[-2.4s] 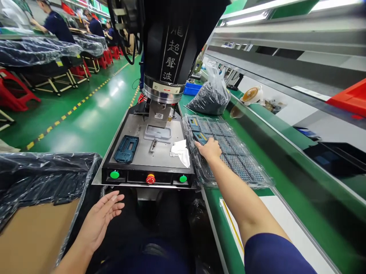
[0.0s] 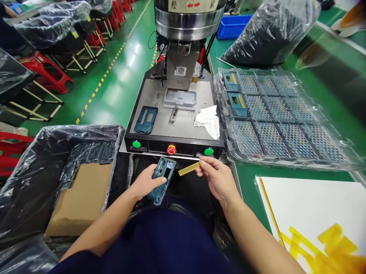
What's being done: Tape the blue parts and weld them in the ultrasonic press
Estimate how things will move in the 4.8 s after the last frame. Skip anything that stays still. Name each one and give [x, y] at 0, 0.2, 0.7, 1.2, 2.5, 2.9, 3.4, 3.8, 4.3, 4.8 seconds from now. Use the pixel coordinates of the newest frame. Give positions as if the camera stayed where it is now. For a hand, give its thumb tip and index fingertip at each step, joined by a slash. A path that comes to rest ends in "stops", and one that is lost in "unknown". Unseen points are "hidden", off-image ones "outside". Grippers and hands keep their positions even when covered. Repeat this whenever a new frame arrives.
blue plastic housing: [162, 180] [169, 181] [171, 188] [171, 189] [172, 171] [172, 155] [184, 99] [181, 97] [179, 97] [182, 97]
yellow tape strip: [189, 168] [185, 174] [173, 179] [173, 180] [163, 165] [164, 155] [177, 101] [178, 98] stops
left hand: [168, 179]/[165, 171] [172, 173]/[171, 170] [175, 172]/[178, 175] [175, 173]/[179, 178] [172, 173]/[169, 165] [167, 167]/[165, 158] [151, 170]/[151, 166] [145, 169]/[147, 166] [150, 168]/[151, 167] [143, 158]/[141, 150]
right hand: [199, 162]/[199, 159] [196, 166]/[196, 163] [180, 171]/[179, 169] [181, 170]/[180, 168] [172, 192]/[181, 168] [184, 171]/[179, 143] [193, 107]/[188, 95] [192, 101]/[190, 99] [176, 106]/[179, 101] [179, 132]/[179, 128]

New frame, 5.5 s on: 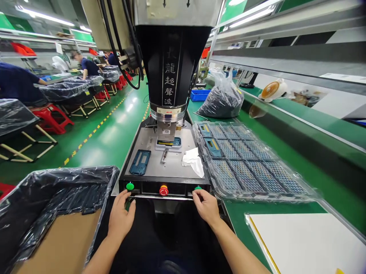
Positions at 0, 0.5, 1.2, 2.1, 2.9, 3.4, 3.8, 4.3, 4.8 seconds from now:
blue plastic housing: [170, 142] [170, 142] [170, 142] [170, 142] [162, 143] [159, 215] [164, 225] [163, 225] [157, 221]
yellow tape strip: [165, 143] [165, 143] [165, 143] [165, 143] hidden hidden hidden [159, 213] [157, 211]
left hand: [132, 201]/[131, 193] [110, 217]/[99, 210] [111, 216]/[100, 212] [111, 214]/[105, 214] [111, 214]/[106, 209] [155, 214]/[154, 201] [157, 210]/[156, 213] [161, 212]/[153, 200] [153, 202]/[151, 202]
right hand: [195, 192]/[193, 196] [191, 192]/[191, 196] [190, 192]/[190, 195] [178, 162]/[178, 161] [162, 149]/[168, 150] [162, 205]/[168, 218] [168, 215]/[167, 215] [169, 214]/[163, 214] [165, 243]/[162, 207]

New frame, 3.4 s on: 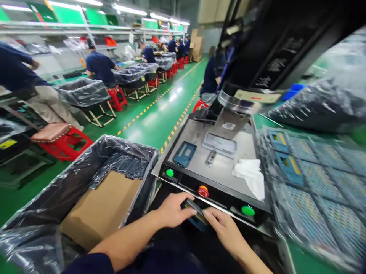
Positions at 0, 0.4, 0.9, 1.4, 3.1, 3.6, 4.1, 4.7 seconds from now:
blue plastic housing: [196, 214] [196, 224] [194, 223] [191, 217] [308, 212] stops
blue plastic housing: [185, 154] [185, 154] [185, 154] [185, 154] hidden hidden [179, 207] [196, 226]
yellow tape strip: hidden hidden [194, 210] [193, 208] [315, 208] stops
yellow tape strip: hidden hidden hidden hidden hidden outside outside [216, 218]
left hand: [193, 212]/[194, 198] [193, 207]/[190, 208] [196, 211]/[189, 195] [192, 198]/[188, 196] unknown
right hand: [204, 207]/[206, 222] [204, 218]/[201, 216] [204, 218]/[196, 213] [198, 244]/[200, 208] outside outside outside [229, 218]/[226, 211]

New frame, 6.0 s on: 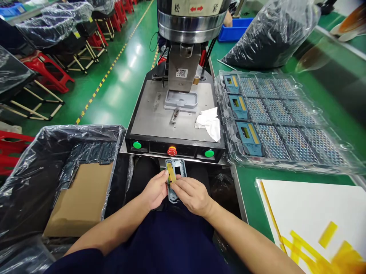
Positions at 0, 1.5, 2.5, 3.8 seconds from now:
blue plastic housing: [176, 178] [185, 140] [182, 98] [183, 97]
yellow tape strip: [171, 173] [178, 145] [178, 100] [178, 99]
left hand: [170, 171]/[175, 171] [144, 158]/[142, 153] [125, 163]/[120, 163] [147, 160]/[143, 149]
right hand: [179, 191]/[170, 186] [192, 156]/[193, 134] [189, 103]/[187, 98] [203, 155]/[202, 160]

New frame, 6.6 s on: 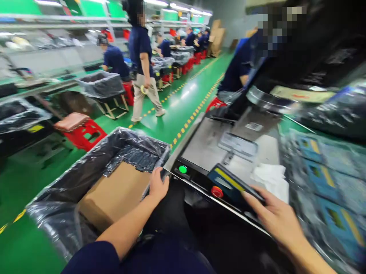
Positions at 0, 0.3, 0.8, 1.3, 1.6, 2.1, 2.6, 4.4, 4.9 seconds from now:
blue plastic housing: [234, 189] [216, 215] [212, 222] [211, 223] [210, 222] [209, 222] [210, 222] outside outside
yellow tape strip: [230, 180] [212, 205] [211, 212] [210, 213] [206, 210] [208, 211] [209, 212] outside outside
left hand: [168, 176]/[164, 167] [203, 194]/[200, 189] [212, 208]/[204, 205] [212, 208]/[204, 206] [211, 215]/[201, 197] [203, 202]/[203, 197] [205, 204]/[202, 199] [180, 179]/[175, 175] [162, 178]/[157, 176]
right hand: [244, 195]/[245, 188] [229, 215]/[224, 212] [220, 218]/[220, 219] [218, 217]/[217, 221] [221, 218]/[216, 222] [222, 218]/[217, 221] [223, 218]/[218, 221] outside [298, 166]/[297, 161]

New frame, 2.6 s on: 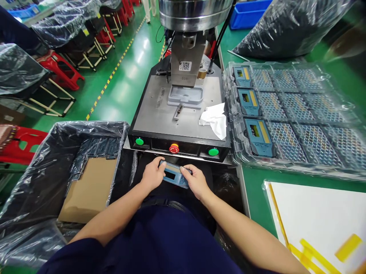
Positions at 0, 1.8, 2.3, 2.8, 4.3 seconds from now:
blue plastic housing: [174, 174] [291, 95] [276, 101] stops
yellow tape strip: [173, 167] [299, 91] [281, 98] stops
white cloth: [214, 119] [214, 119] [214, 119] [215, 123] [180, 94]
left hand: [166, 163]/[165, 160] [141, 152]/[137, 150] [130, 158]/[125, 158] stops
right hand: [180, 167]/[180, 171] [281, 101]/[310, 96] [228, 98]/[228, 93] [211, 118]/[210, 114] [177, 96]/[182, 92]

